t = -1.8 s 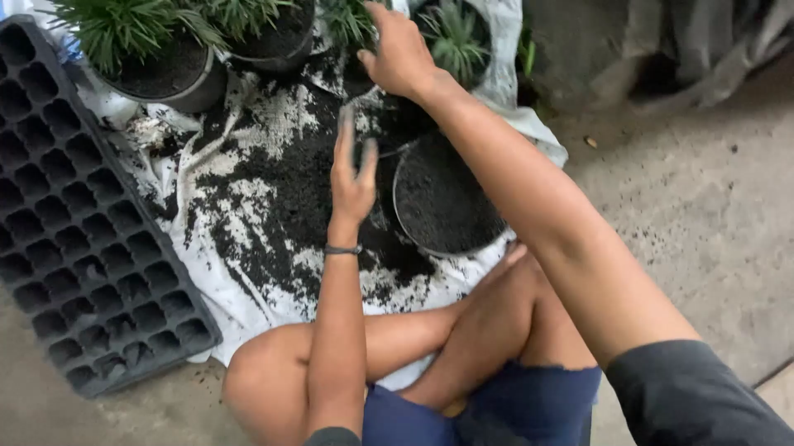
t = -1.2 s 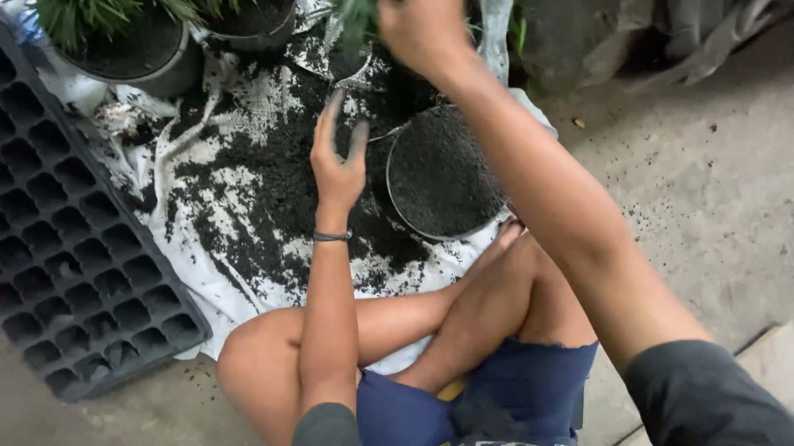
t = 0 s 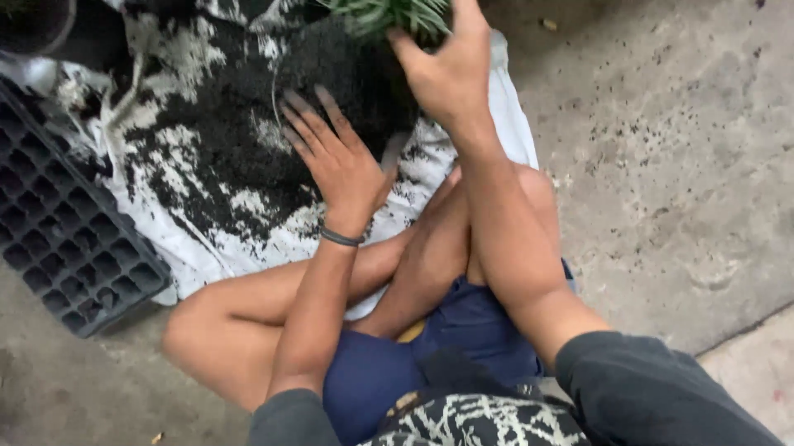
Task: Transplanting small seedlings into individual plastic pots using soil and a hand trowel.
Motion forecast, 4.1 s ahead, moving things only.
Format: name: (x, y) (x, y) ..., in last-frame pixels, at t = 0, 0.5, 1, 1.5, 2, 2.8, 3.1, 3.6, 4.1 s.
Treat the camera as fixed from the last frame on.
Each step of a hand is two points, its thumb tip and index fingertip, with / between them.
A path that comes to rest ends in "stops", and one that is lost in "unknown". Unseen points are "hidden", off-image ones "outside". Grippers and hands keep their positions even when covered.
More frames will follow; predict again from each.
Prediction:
spiky green seedling: (397, 12) outside (427, 2) (424, 11) (441, 32) (454, 63) (471, 41) (397, 94) (337, 100)
left hand: (406, 134)/(322, 95) (402, 89)/(376, 41) (419, 169)/(384, 81) (373, 155)/(375, 81) (380, 158)/(381, 93) (365, 185)/(382, 122) (381, 184)/(394, 120) (406, 202)/(370, 145) (373, 173)/(340, 151)
right hand: (401, 38)/outside (440, 7)/outside (416, 24)/outside (416, 26)/outside (429, 43)/(444, 10) (448, 92)/(468, 75) (459, 87)/(483, 66) (397, 138)/(423, 90) (362, 133)/(370, 97)

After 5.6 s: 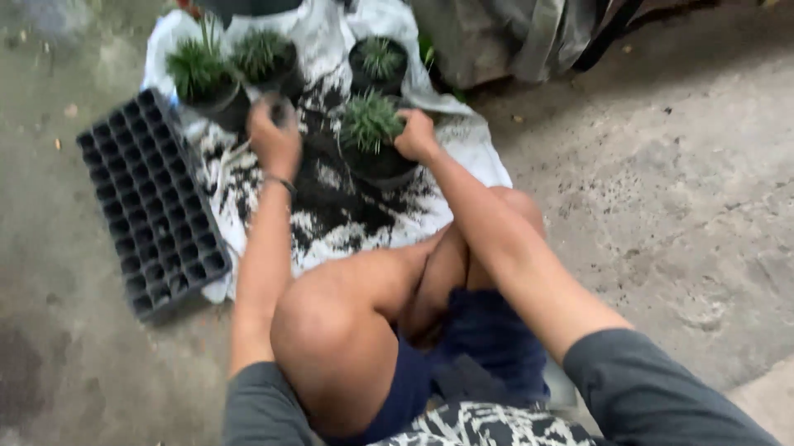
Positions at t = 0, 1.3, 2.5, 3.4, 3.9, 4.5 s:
spiky green seedling: (371, 121) (384, 111) (383, 117) stops
left hand: (291, 107)/(280, 103) (303, 128)/(295, 104) (395, 156)/(372, 123) (389, 152)/(377, 126) (408, 160)/(360, 141) (401, 170)/(365, 124)
right hand: (396, 137)/(392, 124) (409, 127)/(406, 112) (411, 153)/(401, 118) (402, 154)/(403, 130) (408, 151)/(412, 121) (400, 156)/(408, 120)

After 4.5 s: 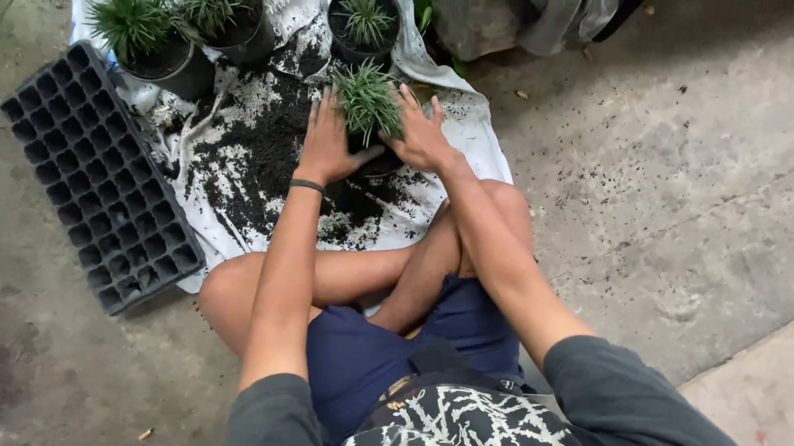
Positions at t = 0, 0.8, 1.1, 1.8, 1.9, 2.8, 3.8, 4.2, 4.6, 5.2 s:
left hand: (382, 149)/(341, 90) (380, 149)/(339, 94) (366, 139)/(337, 105) (365, 136)/(343, 111) (358, 136)/(335, 110) (250, 165)/(235, 171) (243, 169)/(243, 155) (250, 162)/(258, 146) (246, 144)/(257, 132) (196, 139)/(202, 122)
right hand: (382, 133)/(392, 90) (393, 142)/(401, 100) (380, 140)/(406, 96) (372, 140)/(390, 100) (369, 142)/(389, 101) (294, 217)/(308, 172) (264, 155)/(259, 142) (249, 145)/(258, 132) (249, 135)/(275, 128) (251, 90)/(241, 103)

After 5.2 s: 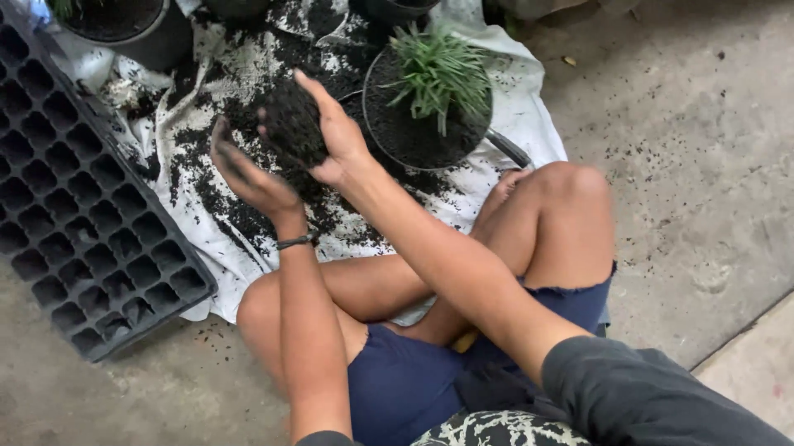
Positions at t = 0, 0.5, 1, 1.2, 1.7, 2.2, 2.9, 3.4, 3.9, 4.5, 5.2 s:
left hand: (229, 149)/(223, 119) (376, 117)/(359, 93) (350, 87)/(343, 58) (350, 98)/(346, 65) (385, 102)/(366, 66) (378, 98)/(366, 68) (368, 98)/(358, 61) (452, 132)/(356, 99) (376, 138)/(361, 72) (392, 137)/(344, 74) (420, 145)/(336, 80)
right hand: (302, 77)/(284, 92) outside (412, 35)/(420, 16) (408, 41)/(408, 27) (417, 59)/(412, 38) (430, 54)/(416, 23) (398, 146)/(429, 74) (410, 52)/(396, 37) (418, 87)/(415, 49) (444, 78)/(429, 41) (426, 92)/(419, 53)

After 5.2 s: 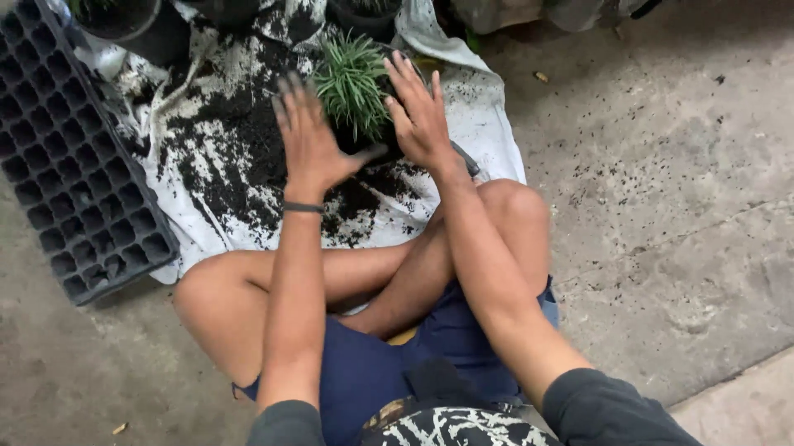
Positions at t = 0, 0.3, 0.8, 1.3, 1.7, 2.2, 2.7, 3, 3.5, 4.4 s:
left hand: (385, 143)/(309, 79) (381, 130)/(355, 64) (371, 119)/(373, 75) (359, 131)/(325, 91) (363, 137)/(346, 109) (359, 141)/(341, 108) (355, 136)/(363, 101) (311, 120)/(296, 88) (294, 144)/(264, 121) (340, 99)/(344, 85)
right hand: (387, 95)/(383, 60) (390, 97)/(381, 78) (406, 106)/(397, 71) (389, 119)/(416, 77) (378, 137)/(412, 90) (390, 142)/(403, 106) (394, 108)/(387, 74) (432, 90)/(439, 64) (288, 223)/(270, 196) (459, 67)/(451, 61)

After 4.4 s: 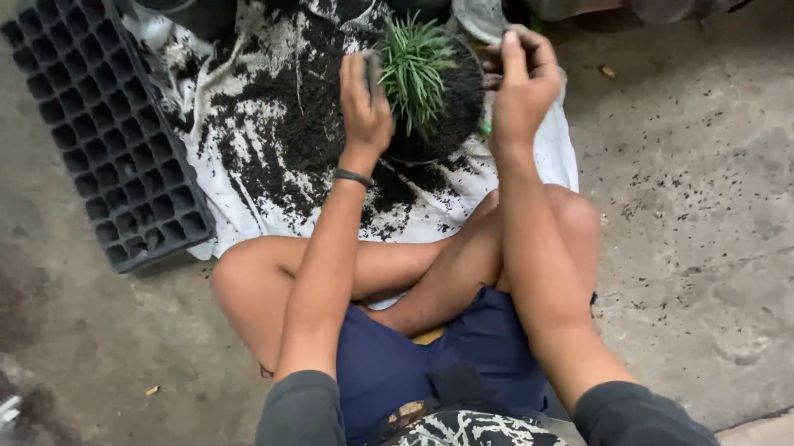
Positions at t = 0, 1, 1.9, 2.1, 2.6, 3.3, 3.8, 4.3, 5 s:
spiky green seedling: (412, 67) (412, 67) (412, 67) (408, 70) (548, 33) (550, 46) (578, 45) stops
black plastic pot filled with soil: (424, 99) (424, 99) (421, 97) (413, 99) (537, 68) (529, 75) (554, 71) stops
hand trowel with green and black handle: (486, 126) (486, 126) (486, 126) (486, 126) (486, 126) (486, 126) (475, 111) (467, 98) (467, 107)
left hand: (378, 72)/(382, 57) (436, 145)/(401, 64) (382, 121)/(358, 102) (370, 121)/(352, 103) (477, 69)/(463, 41) (487, 74)/(477, 53) (367, 132)/(347, 118) (356, 108)/(341, 87) (417, 162)/(424, 131)
right hand: (512, 43)/(503, 36) (454, 96)/(467, 49) (478, 81)/(478, 93) (478, 87)/(459, 94) (616, 64)/(573, 69) (590, 82)/(571, 96) (500, 69)/(507, 53) (468, 131)/(475, 119) (462, 119)/(473, 128)

